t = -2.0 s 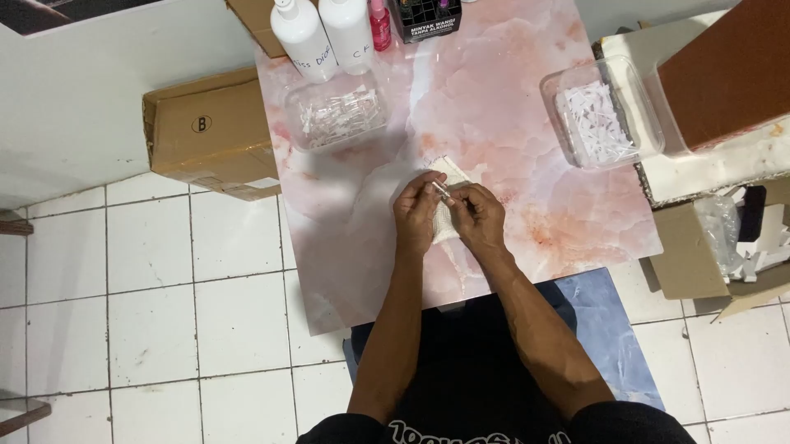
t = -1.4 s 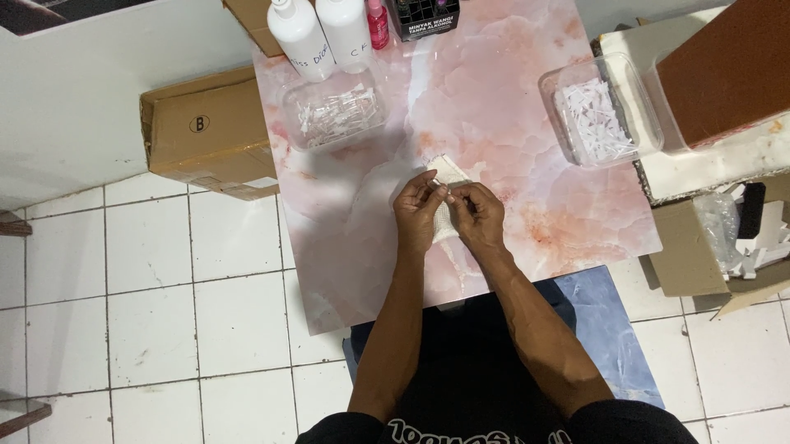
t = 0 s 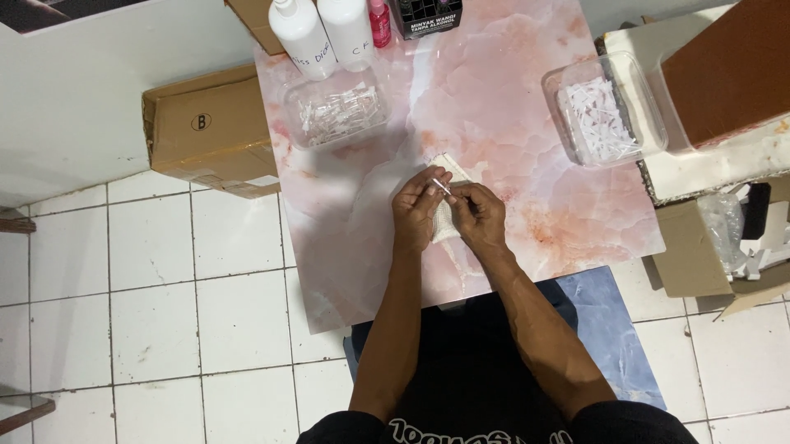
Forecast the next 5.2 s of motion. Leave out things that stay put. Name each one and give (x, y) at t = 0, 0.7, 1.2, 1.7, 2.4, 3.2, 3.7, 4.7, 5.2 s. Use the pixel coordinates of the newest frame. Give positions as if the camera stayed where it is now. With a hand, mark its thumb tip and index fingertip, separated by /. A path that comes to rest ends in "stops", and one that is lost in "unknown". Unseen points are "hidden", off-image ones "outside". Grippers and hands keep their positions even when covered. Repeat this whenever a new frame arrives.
thin white stick: (442, 187) (446, 188) (443, 187) (446, 184) (445, 194) (440, 193) (456, 186) (455, 182) (464, 170)
small clear glass vial: (434, 181) (438, 182) (432, 181) (432, 178) (433, 188) (431, 185) (434, 179) (435, 180) (417, 174)
left hand: (437, 186)/(433, 168) (443, 187)/(433, 172) (426, 180)/(425, 167) (433, 184)/(425, 168) (431, 181)/(422, 168) (441, 184)/(432, 170) (431, 178)/(423, 172) (433, 180)/(424, 178) (407, 174)/(408, 175)
right hand: (445, 194)/(445, 194) (448, 189)/(447, 191) (453, 190)/(448, 185) (455, 188)/(455, 181) (449, 193)/(446, 192) (444, 194)/(441, 194) (463, 188)/(461, 187) (462, 188)/(456, 189) (470, 174)/(465, 171)

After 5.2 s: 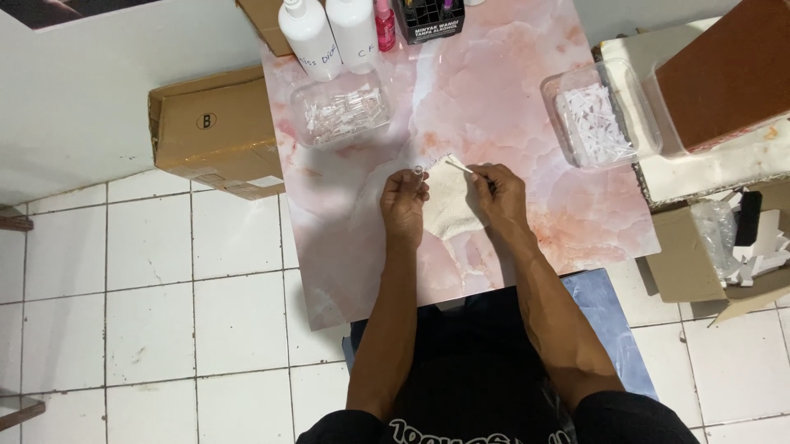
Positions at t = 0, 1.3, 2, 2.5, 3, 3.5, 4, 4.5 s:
white cloth: (452, 201) (439, 184) (442, 187) (464, 182) (473, 177) (476, 185) stops
thin white stick: (465, 169) (536, 151) stops
small clear glass vial: (420, 173) hidden hidden (444, 194) (426, 168) (456, 158) (461, 175) (458, 171)
left hand: (410, 173)/(411, 173) (449, 194)/(440, 185) (446, 194)/(444, 182) (452, 190)/(446, 185) (437, 166)/(427, 159) (466, 155)/(457, 148) (470, 173)/(462, 163) (473, 174)/(456, 155)
right hand: (472, 173)/(467, 170) (449, 192)/(445, 181) (450, 198)/(452, 182) (471, 180)/(463, 176) (484, 193)/(476, 176) (445, 217)/(464, 189) (450, 219)/(465, 185) (476, 206)/(480, 184)

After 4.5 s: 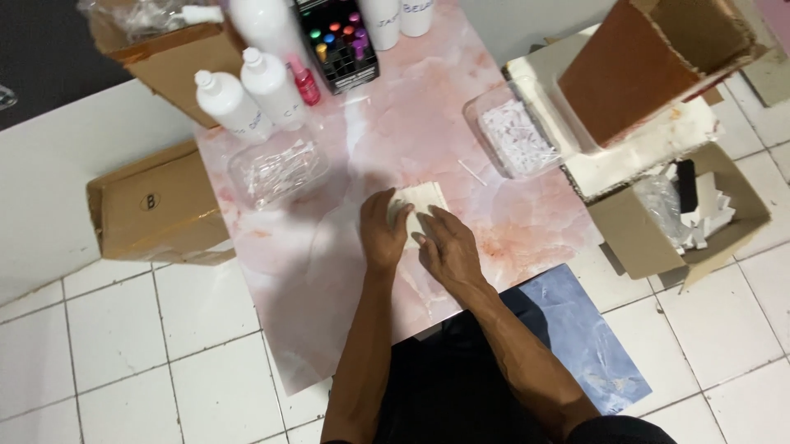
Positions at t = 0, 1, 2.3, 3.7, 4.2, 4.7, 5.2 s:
thin white stick: hidden hidden (442, 194) (397, 202) (396, 208) hidden hidden
small clear glass vial: (404, 205) (404, 205) (404, 205) (397, 213) (395, 218) stops
left hand: (413, 205)/(393, 191) (514, 166)/(514, 155) (378, 200)/(383, 186) (403, 214)/(397, 204) (401, 215)/(398, 204) (396, 214)/(395, 204) (396, 209)/(396, 206)
right hand: (421, 236)/(420, 214) (519, 139)/(508, 134) (449, 192)/(461, 177) (399, 206)/(394, 203) stops

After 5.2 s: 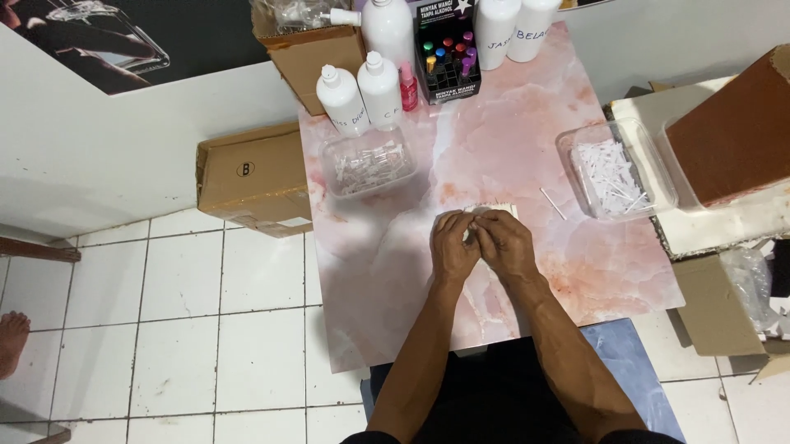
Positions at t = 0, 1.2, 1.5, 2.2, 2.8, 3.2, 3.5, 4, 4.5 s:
small clear glass vial: (468, 233) (467, 231) (467, 230) (468, 230) (467, 231) (466, 230) (468, 231) (470, 216) (470, 218)
left hand: (475, 223)/(476, 220) (474, 229)/(473, 222) (474, 229)/(476, 223) (473, 230)/(474, 222) (474, 227)/(475, 222) (474, 226)/(475, 222) (477, 228)/(476, 221) (475, 224)/(464, 207) (475, 223)/(466, 207)

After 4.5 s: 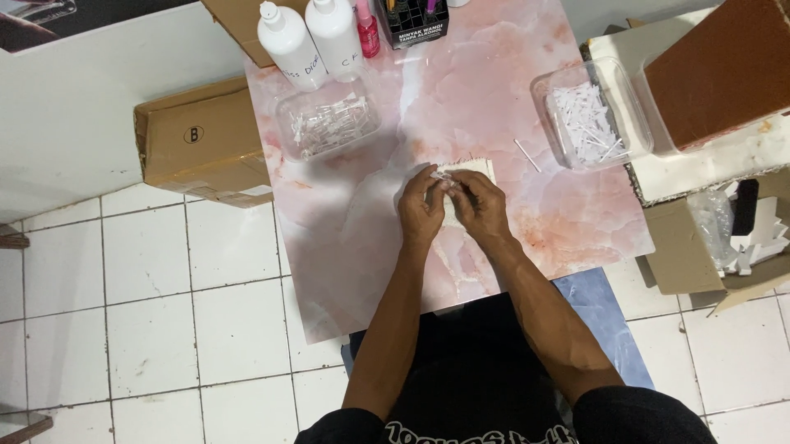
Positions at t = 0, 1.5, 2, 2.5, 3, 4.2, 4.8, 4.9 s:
right hand: (447, 189)/(447, 177) (460, 181)/(460, 164) (461, 180)/(459, 166) (461, 179)/(456, 166) (462, 177)/(454, 166) (460, 183)/(455, 159) stops

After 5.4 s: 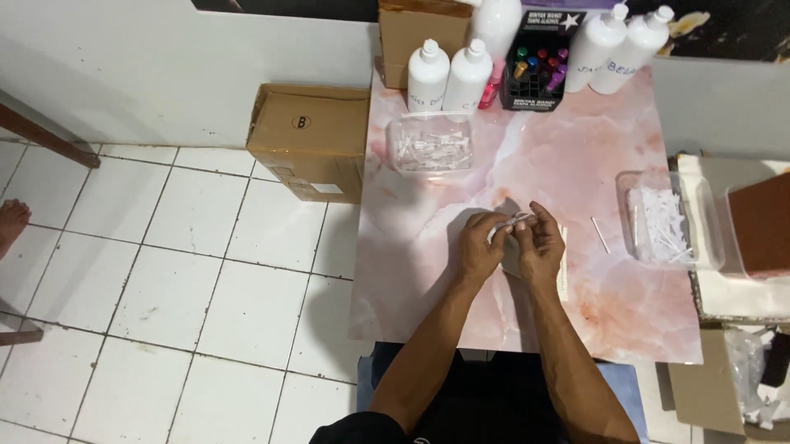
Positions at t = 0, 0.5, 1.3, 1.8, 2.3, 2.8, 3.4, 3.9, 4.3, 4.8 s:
small clear glass vial: (515, 221) (494, 166) hidden hidden hidden hidden hidden hidden hidden hidden
tall reddish-brown cardboard box: (765, 227) (765, 227) (765, 227) (765, 227) (765, 227) (765, 227) (765, 227) (765, 218) (739, 227) (746, 230)
left hand: (510, 227)/(510, 218) (438, 180)/(438, 176) (415, 146)/(410, 136) (414, 148)/(411, 139) (405, 143)/(408, 129) (430, 153)/(418, 139) (625, 241)/(624, 238) outside outside outside
right hand: (521, 223)/(535, 203) (493, 175)/(499, 154) (442, 150)/(431, 142) (442, 147)/(428, 146) (447, 136)/(443, 131) (533, 256)/(528, 247) (657, 262)/(654, 252) outside outside outside

